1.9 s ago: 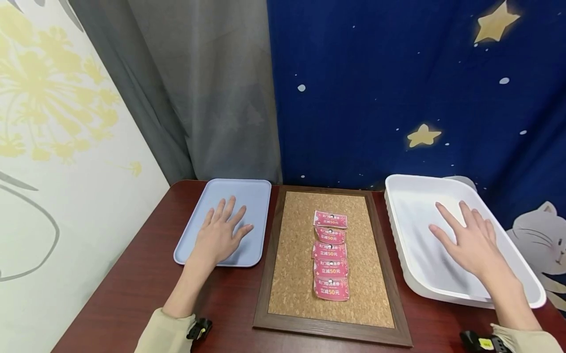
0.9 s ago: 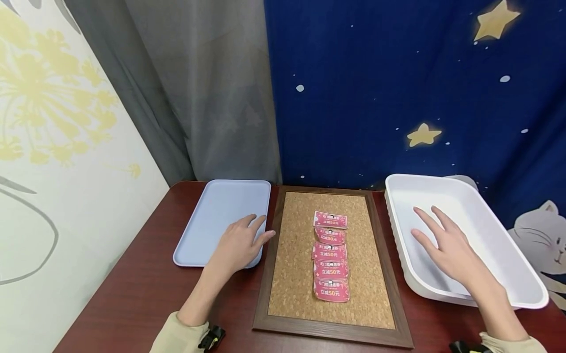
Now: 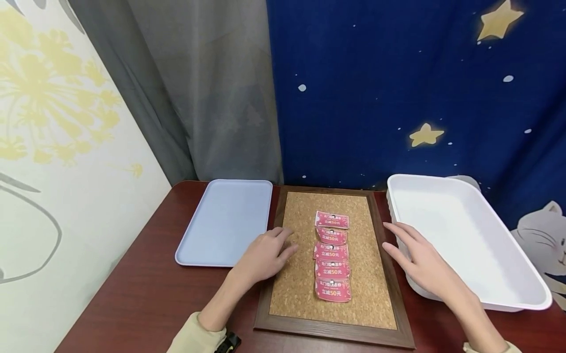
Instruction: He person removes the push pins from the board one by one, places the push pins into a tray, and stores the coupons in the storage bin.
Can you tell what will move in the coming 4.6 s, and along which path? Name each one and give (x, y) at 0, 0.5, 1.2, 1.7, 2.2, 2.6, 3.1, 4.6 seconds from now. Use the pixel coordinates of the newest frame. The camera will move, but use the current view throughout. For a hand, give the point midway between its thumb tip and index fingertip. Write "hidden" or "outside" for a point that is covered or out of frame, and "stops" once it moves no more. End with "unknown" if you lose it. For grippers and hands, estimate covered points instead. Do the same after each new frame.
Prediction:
left hand: (291, 240) (308, 249) (327, 264) (331, 278) stops
right hand: (379, 235) (362, 246) (344, 269) (337, 278) stops

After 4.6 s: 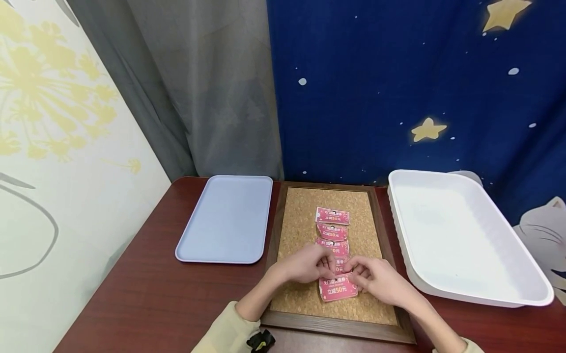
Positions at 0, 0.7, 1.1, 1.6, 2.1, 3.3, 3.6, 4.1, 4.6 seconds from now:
pink coupon: (339, 287) (353, 268) (371, 248) (399, 227) (416, 224) (441, 237) (445, 243) stops
small dark push pin: (333, 274) (317, 258) (303, 246) (286, 242) (264, 236) (214, 231) (210, 229) stops
left hand: (328, 277) (310, 258) (297, 248) (278, 244) (257, 236) (207, 229) (202, 228) stops
right hand: (342, 277) (361, 261) (382, 245) (412, 229) (429, 227) (460, 242) (465, 248) stops

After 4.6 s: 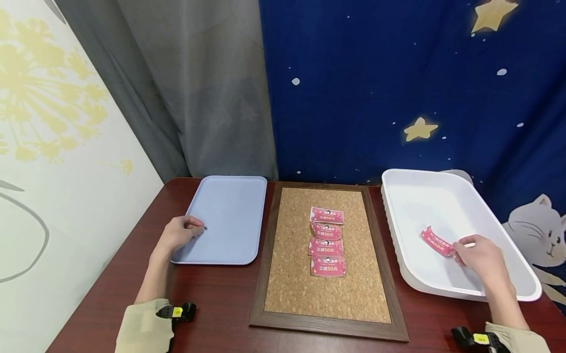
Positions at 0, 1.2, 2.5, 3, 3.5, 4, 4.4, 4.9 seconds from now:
left hand: (196, 230) (222, 219) (282, 233) (308, 239) (326, 250) (323, 257) stops
right hand: (459, 246) (443, 224) (377, 231) (350, 243) (340, 255) (340, 260) stops

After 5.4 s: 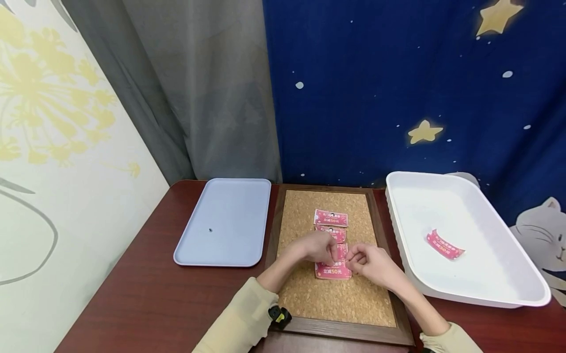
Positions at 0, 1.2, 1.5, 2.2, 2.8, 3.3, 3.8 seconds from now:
pink coupon: (333, 270) (333, 268) (335, 267) (356, 245) (383, 229) (407, 220) (433, 218)
small dark push pin: (333, 262) (333, 258) (330, 253) (310, 238) (288, 228) (262, 225) (243, 225)
left hand: (328, 265) (328, 258) (325, 253) (302, 238) (280, 230) (256, 225) (236, 226)
right hand: (345, 264) (344, 263) (344, 264) (368, 244) (396, 231) (423, 224) (448, 226)

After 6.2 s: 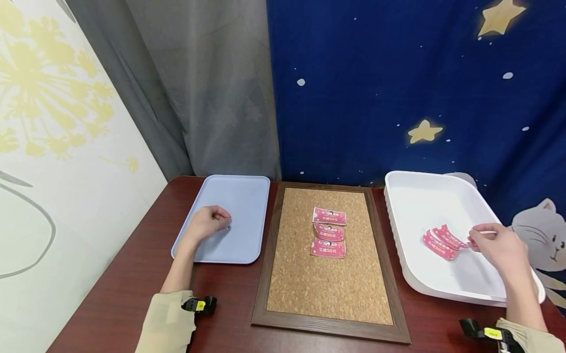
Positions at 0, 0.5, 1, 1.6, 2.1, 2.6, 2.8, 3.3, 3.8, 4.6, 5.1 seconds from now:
left hand: (223, 221) (241, 223) (263, 227) (285, 228) (305, 234) (321, 240) (324, 241) stops
right hand: (475, 232) (442, 222) (413, 222) (376, 223) (351, 233) (343, 242) (341, 245) stops

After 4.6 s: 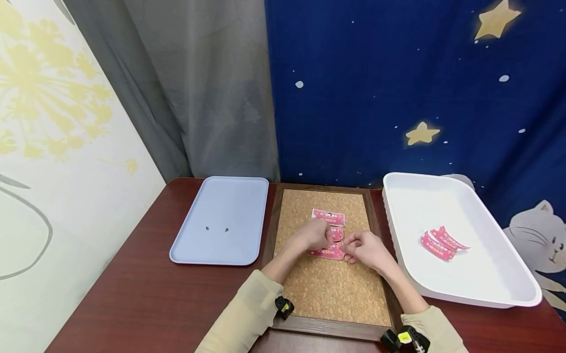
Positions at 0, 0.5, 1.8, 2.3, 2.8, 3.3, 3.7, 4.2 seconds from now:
pink coupon: (327, 252) (327, 253) (339, 245) (357, 236) (377, 229) (406, 226) (420, 232) (427, 235)
small dark push pin: (327, 246) (327, 246) (303, 232) (284, 230) (269, 230) (239, 219) (227, 218) (218, 220)
left hand: (324, 246) (324, 246) (296, 234) (277, 231) (262, 230) (233, 220) (220, 219) (211, 218)
right hand: (338, 248) (338, 249) (352, 243) (372, 236) (393, 231) (422, 231) (436, 238) (444, 243)

